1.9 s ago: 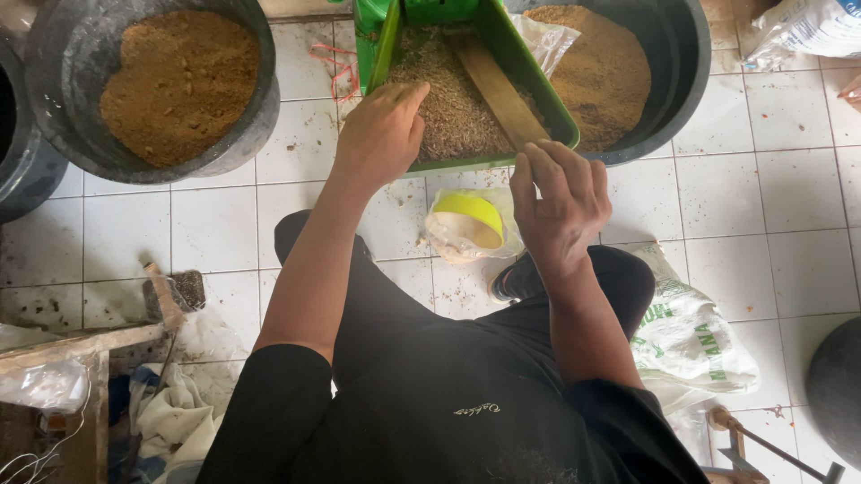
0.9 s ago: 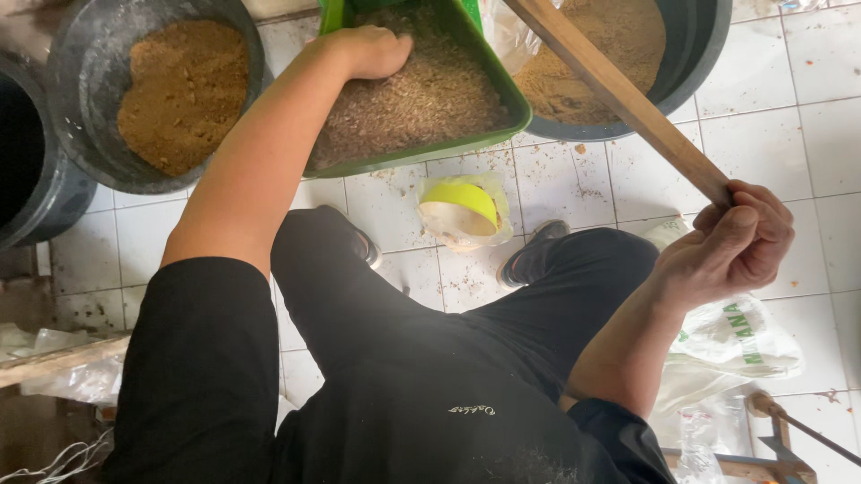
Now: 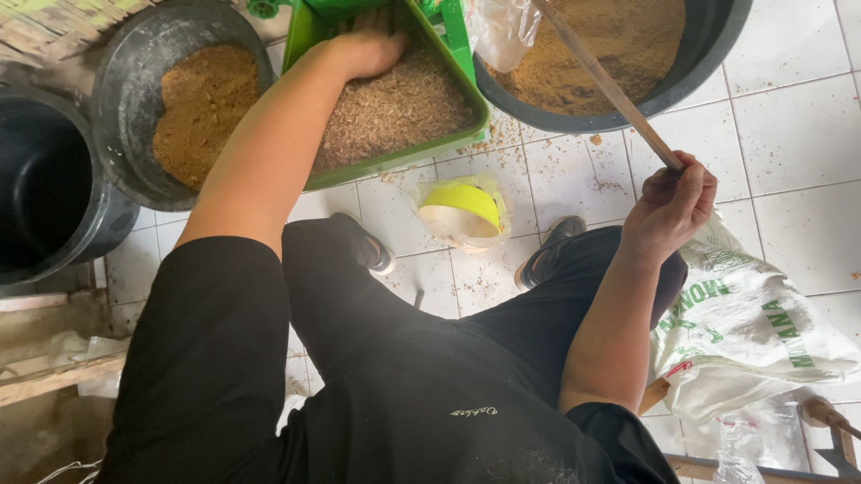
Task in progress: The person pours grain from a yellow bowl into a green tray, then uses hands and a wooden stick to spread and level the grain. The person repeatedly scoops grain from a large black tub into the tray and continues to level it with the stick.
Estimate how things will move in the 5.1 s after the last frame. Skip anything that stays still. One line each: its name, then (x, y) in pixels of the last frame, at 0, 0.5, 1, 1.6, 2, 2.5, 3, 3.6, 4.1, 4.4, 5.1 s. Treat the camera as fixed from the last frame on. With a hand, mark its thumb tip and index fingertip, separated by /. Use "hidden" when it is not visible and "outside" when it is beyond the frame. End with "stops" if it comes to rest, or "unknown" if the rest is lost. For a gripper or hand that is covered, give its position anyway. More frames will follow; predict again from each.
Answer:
flat wooden stick: (605, 81) (543, 96) (421, 118) (395, 120) (446, 116) (677, 111) (518, 36) outside outside (412, 130) (434, 59)
left hand: (409, 30)/outside (351, 43)/(356, 36) (337, 99)/(344, 73) (346, 111)/(349, 82) (344, 109)/(340, 72) (340, 111)/(339, 83) (351, 139)/(349, 106) (354, 195)/(349, 154) (352, 171)/(346, 133) (360, 170)/(353, 135) (357, 167)/(347, 129)
right hand: (702, 170)/(686, 165) (699, 192)/(682, 189) (455, 177)/(461, 163) (446, 186)/(444, 179) (518, 172)/(537, 168) (768, 207)/(749, 192) (579, 119)/(585, 119) outside (429, 46)/(385, 7) (437, 162)/(416, 127) (457, 84)/(442, 51)

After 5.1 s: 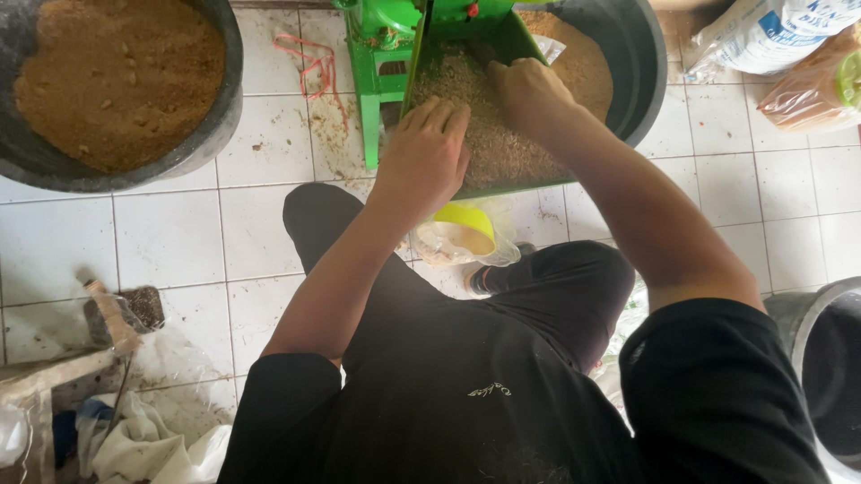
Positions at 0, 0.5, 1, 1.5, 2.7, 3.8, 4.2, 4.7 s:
flat wooden stick: (492, 70) (486, 64) (492, 61) hidden (517, 83) (525, 78) (540, 75) (543, 70)
left hand: (460, 149)/(460, 110) (460, 149)/(458, 112) (460, 150)/(459, 111) (460, 152)/(462, 114) (455, 154)/(456, 113) (437, 132)/(440, 112) (409, 94)/(401, 98) (455, 75)/(448, 66)
right hand: (512, 96)/(499, 65) (507, 92)/(499, 74) (503, 94)/(510, 86) (501, 78)/(495, 63) (538, 116)/(541, 114) (553, 119)/(553, 104) (560, 118)/(562, 101) (562, 114)/(565, 94)

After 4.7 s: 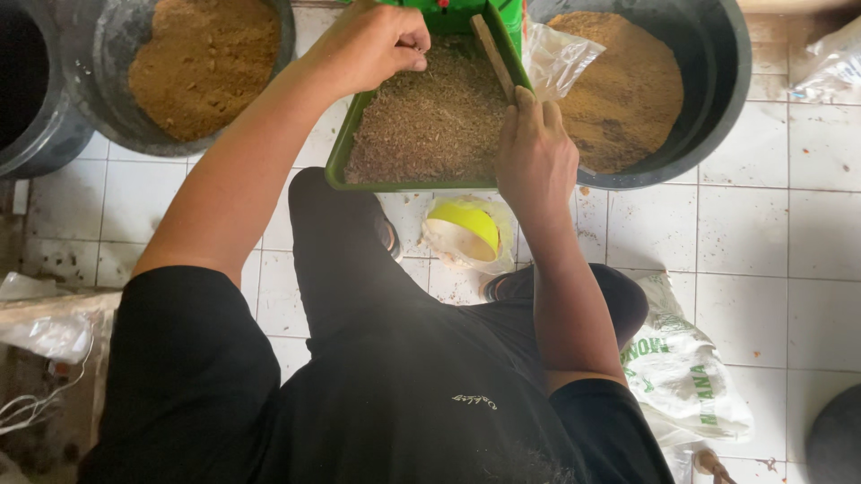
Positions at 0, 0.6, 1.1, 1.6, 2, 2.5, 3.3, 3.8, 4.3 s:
flat wooden stick: (495, 62) (492, 54) (478, 58) (471, 56) (466, 64) (472, 65) (452, 70) (460, 74) (473, 68)
left hand: (423, 61)/(417, 51) (411, 56)/(413, 47) (401, 55)/(414, 40) (401, 62)/(415, 44) (394, 102)/(399, 88) (395, 112)/(395, 97) (385, 120)/(387, 103) (389, 118)/(393, 99) (401, 111)/(403, 94)
right hand: (513, 111)/(520, 91) (511, 100)/(520, 81) (503, 103)/(508, 86) (494, 102)/(500, 86) (490, 107)/(497, 91) (490, 89)/(492, 84) (482, 106)/(486, 88) (481, 102)/(489, 88) (488, 99)/(495, 81)

